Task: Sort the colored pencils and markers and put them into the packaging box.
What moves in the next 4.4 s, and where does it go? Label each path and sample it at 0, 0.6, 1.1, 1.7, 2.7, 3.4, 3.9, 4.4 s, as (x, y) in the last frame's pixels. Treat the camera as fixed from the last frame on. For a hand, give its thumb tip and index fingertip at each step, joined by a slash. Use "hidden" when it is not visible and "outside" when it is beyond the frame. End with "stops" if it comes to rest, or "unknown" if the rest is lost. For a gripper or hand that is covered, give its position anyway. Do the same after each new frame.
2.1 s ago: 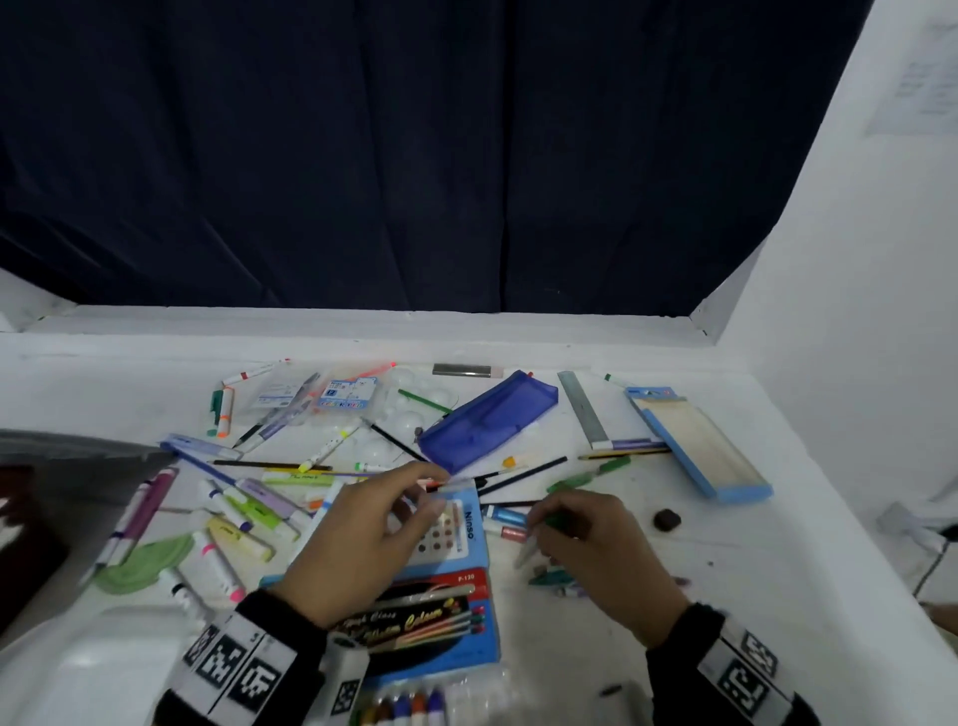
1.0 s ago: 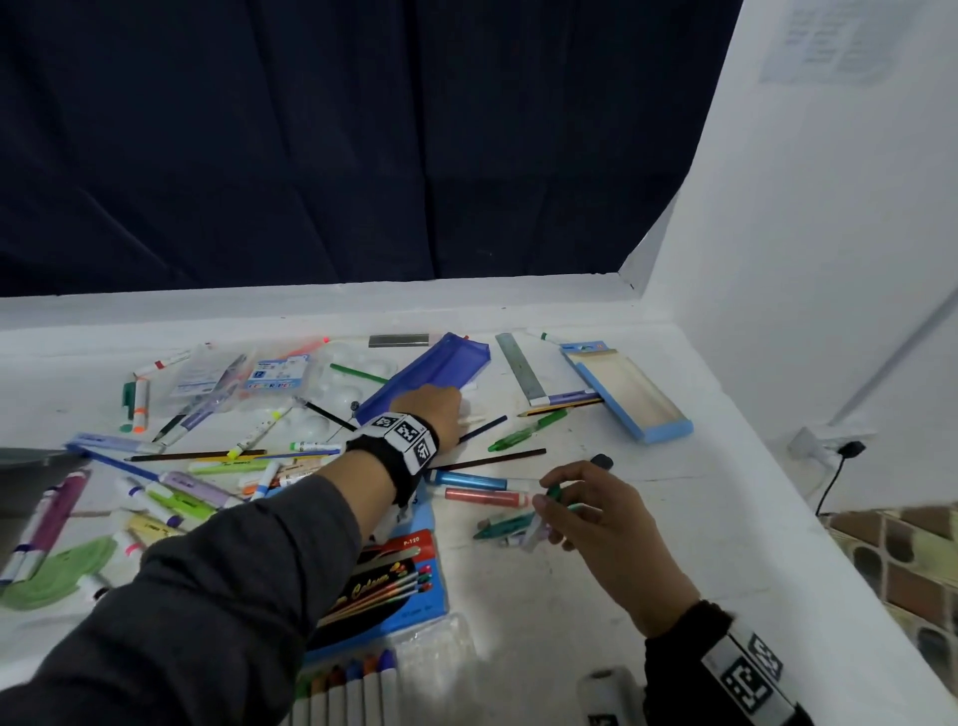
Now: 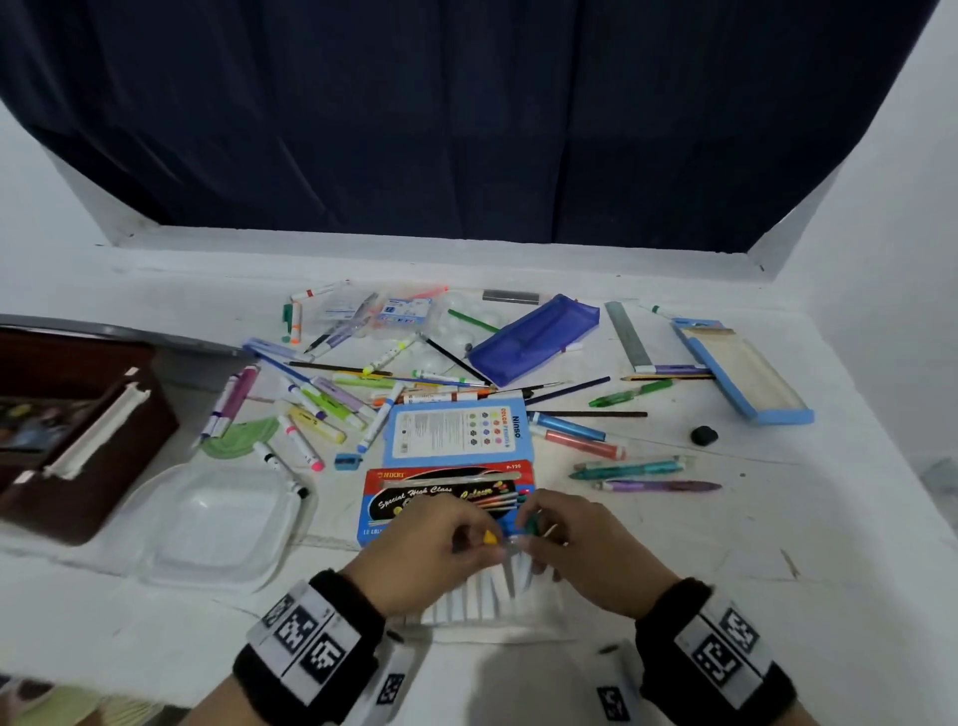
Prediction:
white crayon with green tip: (527, 554) (520, 572) (518, 589) (518, 588) (508, 571) stops
white crayon with yellow-orange tip: (501, 555) (499, 578) (501, 586) (501, 586) (495, 573) stops
clear hinged plastic case: (377, 311) (377, 311) (377, 311) (377, 311) (377, 311) (371, 305) (378, 315) (364, 297)
left hand: (514, 551)/(506, 549) (514, 593)/(498, 545) (515, 590)/(501, 551) (516, 586)/(492, 546) (377, 460)/(368, 470) (299, 347)/(300, 339) (343, 373)/(343, 365) (330, 300)/(318, 267)
right hand: (518, 536)/(522, 531) (517, 574)/(516, 535) (511, 592)/(512, 554) (507, 591)/(505, 546) (430, 440)/(439, 434) (394, 317)/(390, 292) (402, 336)/(390, 298) (410, 285)/(393, 281)

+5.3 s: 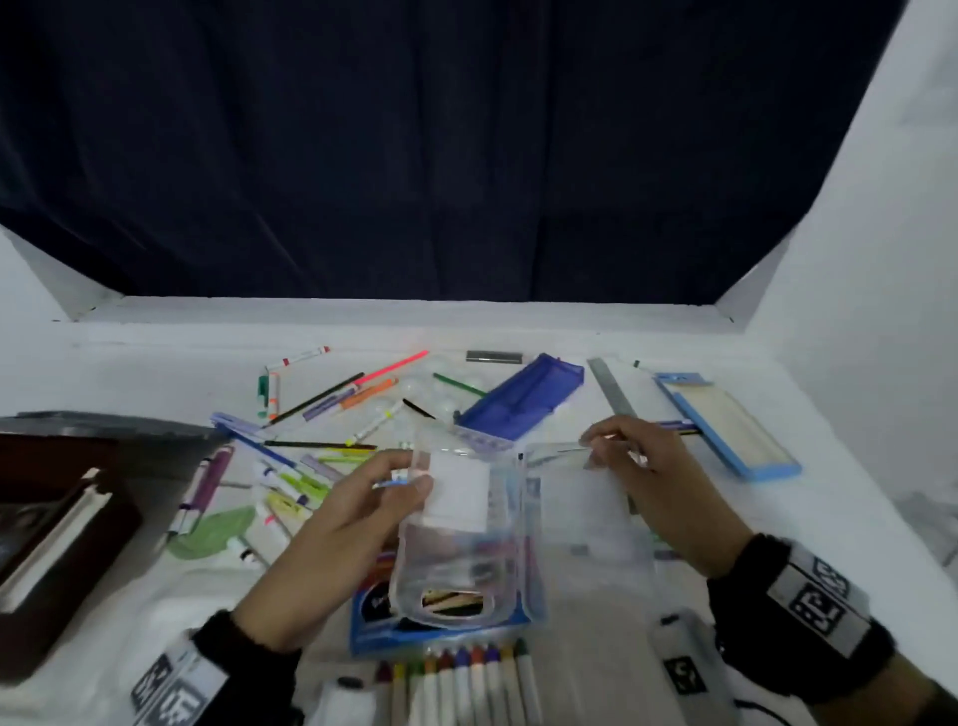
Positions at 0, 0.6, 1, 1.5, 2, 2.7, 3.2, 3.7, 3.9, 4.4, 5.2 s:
clear hinged plastic case: (524, 539) (648, 630) (663, 650) (689, 642) (686, 647) (656, 639) (633, 650) stops
white marker with pink bands: (275, 525) (275, 525) (275, 525) (275, 525) (275, 525) (275, 525) (275, 525) (275, 525) (275, 525) (275, 525) (327, 480)
white marker with light blue bands: (369, 499) (369, 499) (369, 499) (369, 499) (369, 499) (369, 499) (369, 499) (369, 499) (369, 499) (362, 517) (390, 456)
left hand: (422, 479)/(444, 473) (716, 529)/(704, 522) (662, 577)/(656, 569) (639, 624)/(648, 566) (675, 604)/(674, 566) (564, 691)/(569, 591) (530, 628)/(536, 568) (394, 591)/(388, 604) (316, 560)/(315, 562) (278, 503)/(296, 501) (303, 482)/(313, 473)
right hand: (598, 441)/(585, 448) (731, 637)/(721, 560) (751, 628)/(763, 605) (787, 659)/(796, 553) (826, 702)/(743, 579) (690, 696)/(652, 595) (644, 641)/(628, 579) (502, 544)/(505, 537) (442, 537)/(438, 526) (382, 501)/(370, 506) (430, 455)/(392, 446)

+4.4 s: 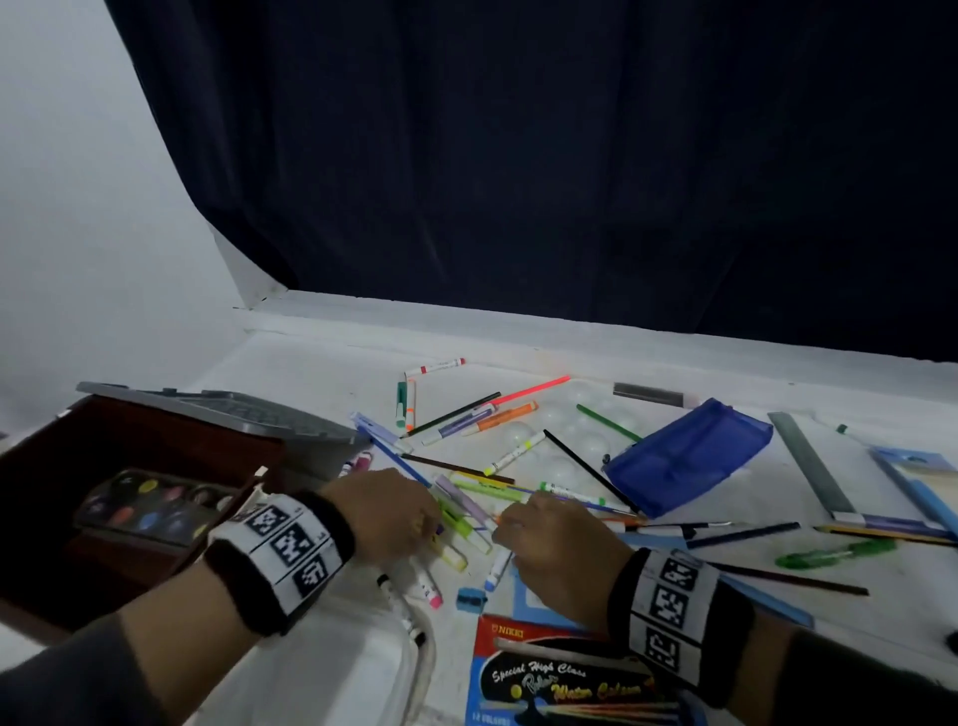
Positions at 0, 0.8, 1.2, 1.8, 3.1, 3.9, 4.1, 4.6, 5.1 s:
white marker with pink bands: (424, 579) (475, 521) (682, 548) outside outside stops
white marker with light blue bands: (500, 564) (544, 506) (794, 537) outside outside outside stops
left hand: (421, 535)/(436, 532) (449, 518)/(459, 509) (694, 557)/(680, 538) outside outside outside outside (498, 643)/(489, 639) (378, 480)/(364, 469)
right hand: (529, 555)/(511, 554) (592, 514)/(551, 496) (780, 539)/(765, 515) outside outside outside outside/(765, 712) (580, 631)/(591, 621) (434, 492)/(434, 488)

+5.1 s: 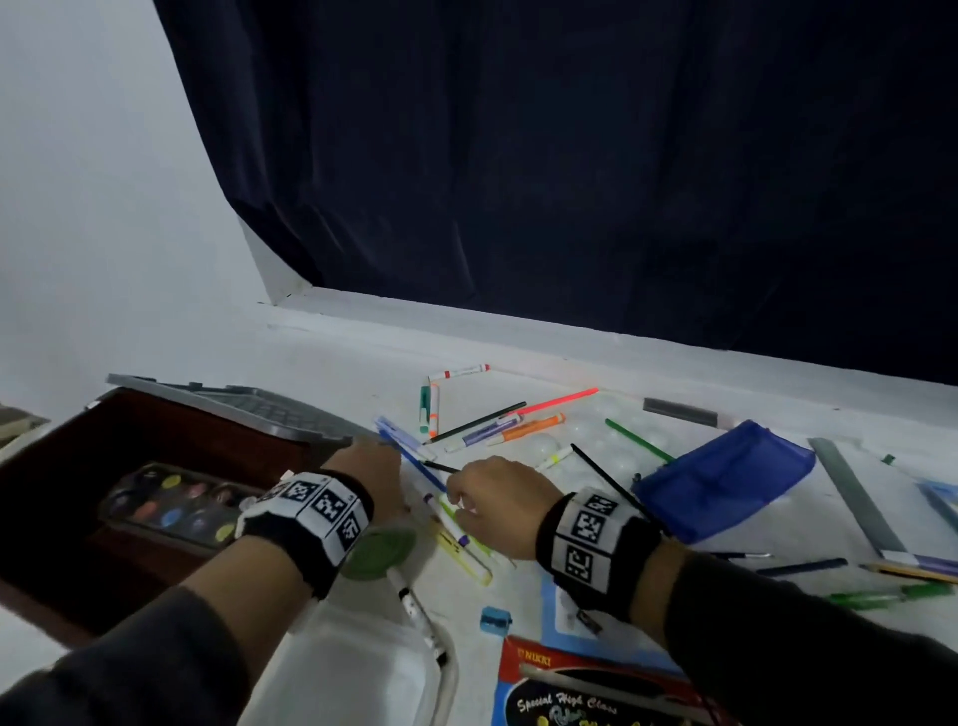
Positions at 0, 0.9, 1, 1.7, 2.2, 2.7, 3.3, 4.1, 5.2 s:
white marker with dark blue bands: hidden hidden hidden (692, 602) outside outside outside outside outside
white marker with purple bands: (446, 519) (445, 503) (474, 510) (782, 579) outside outside outside outside outside
blue colored pencil box sleeve: (614, 621) (614, 621) (614, 621) (614, 621) (614, 621) (614, 621) (614, 621) (614, 621) (637, 604)
blue cardboard tray with cream interior: (944, 503) (944, 503) (944, 503) (944, 503) (944, 503) (944, 503) (944, 503) (944, 503) outside
magenta highlighter: (393, 495) (424, 494) (427, 494) (412, 501) stops
left hand: (401, 488)/(387, 475) (412, 492)/(407, 479) (413, 486)/(413, 470) (679, 596)/(661, 567) outside/(912, 723) outside outside outside (752, 686)/(727, 631)
right hand: (461, 505)/(460, 501) (471, 522)/(460, 497) (478, 515)/(476, 501) (847, 608)/(832, 615) outside outside outside outside outside

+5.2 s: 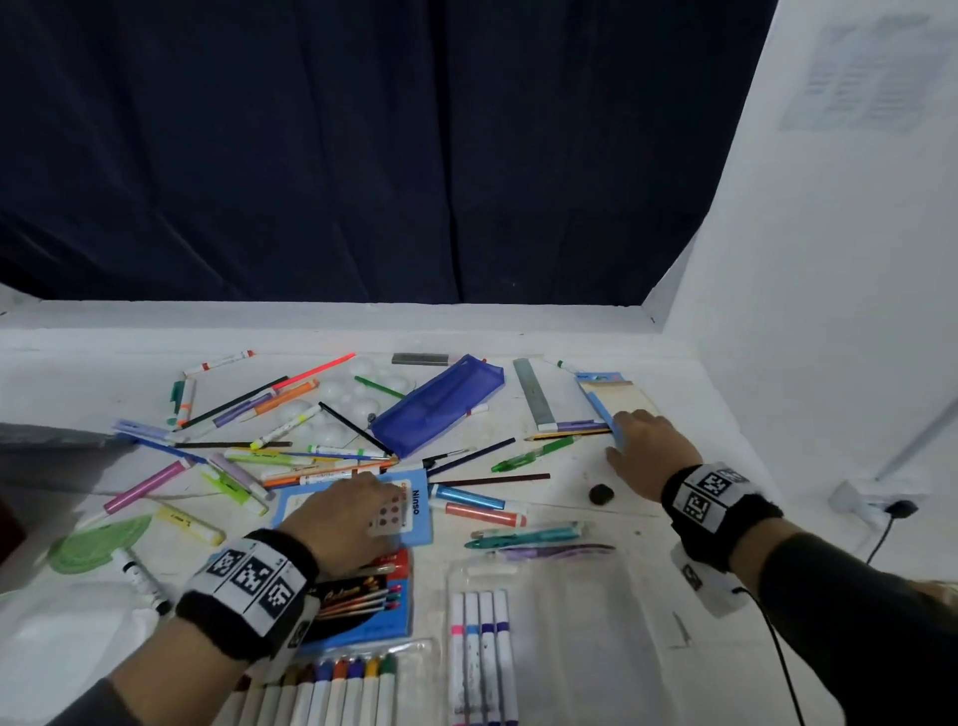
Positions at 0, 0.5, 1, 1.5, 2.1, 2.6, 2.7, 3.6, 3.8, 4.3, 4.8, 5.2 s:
blue colored pencil box sleeve: (356, 512) (359, 512) (352, 513) (342, 564) (339, 548) (279, 401) (281, 384) (279, 358) (287, 370) (306, 385) (305, 397) (316, 413)
blue cardboard tray with cream interior: (629, 419) (609, 416) (502, 436) (475, 502) (482, 498) (472, 419) (468, 393) (525, 347) (534, 357) (547, 376) (551, 390) (559, 408)
left hand: (411, 536)/(406, 507) (399, 544)/(406, 465) (389, 506)/(398, 458) (382, 603)/(388, 535) (369, 595)/(371, 505) (332, 470)/(338, 375) (324, 448)/(335, 341) (335, 428)/(310, 284) (346, 449)/(330, 304) (360, 468)/(351, 318) (363, 483)/(357, 333) (372, 497)/(372, 348)
right hand: (609, 445)/(619, 430) (617, 450)/(623, 452) (504, 479)/(510, 480) (504, 535)/(437, 515) (516, 548)/(430, 500) (410, 474)/(425, 357) (398, 445)/(427, 330) (413, 389)/(457, 260) (414, 422)/(439, 287) (454, 445)/(454, 306) (470, 457)/(449, 321) (472, 476)/(456, 341)

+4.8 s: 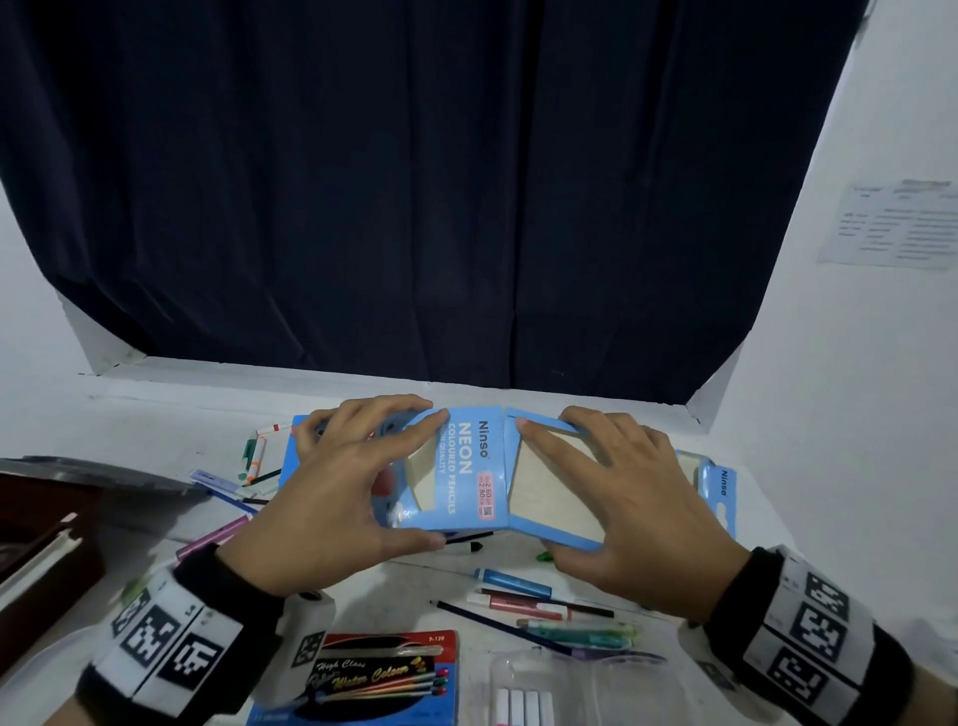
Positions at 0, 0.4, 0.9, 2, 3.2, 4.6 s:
blue colored pencil box sleeve: (398, 470) (405, 486) (441, 532) (487, 656) (409, 598) (415, 583)
blue cardboard tray with cream interior: (614, 485) (620, 504) (646, 556) (617, 644) (482, 611) (482, 578)
left hand: (452, 555)/(453, 419) (458, 569)/(463, 433) (486, 611)/(496, 473) outside/(540, 585) (368, 583)/(368, 593) (383, 586)/(377, 592)
right hand: (542, 541)/(531, 415) (546, 560)/(534, 433) (566, 625)/(552, 496) outside/(568, 570) (494, 614)/(490, 611) (477, 620)/(498, 571)

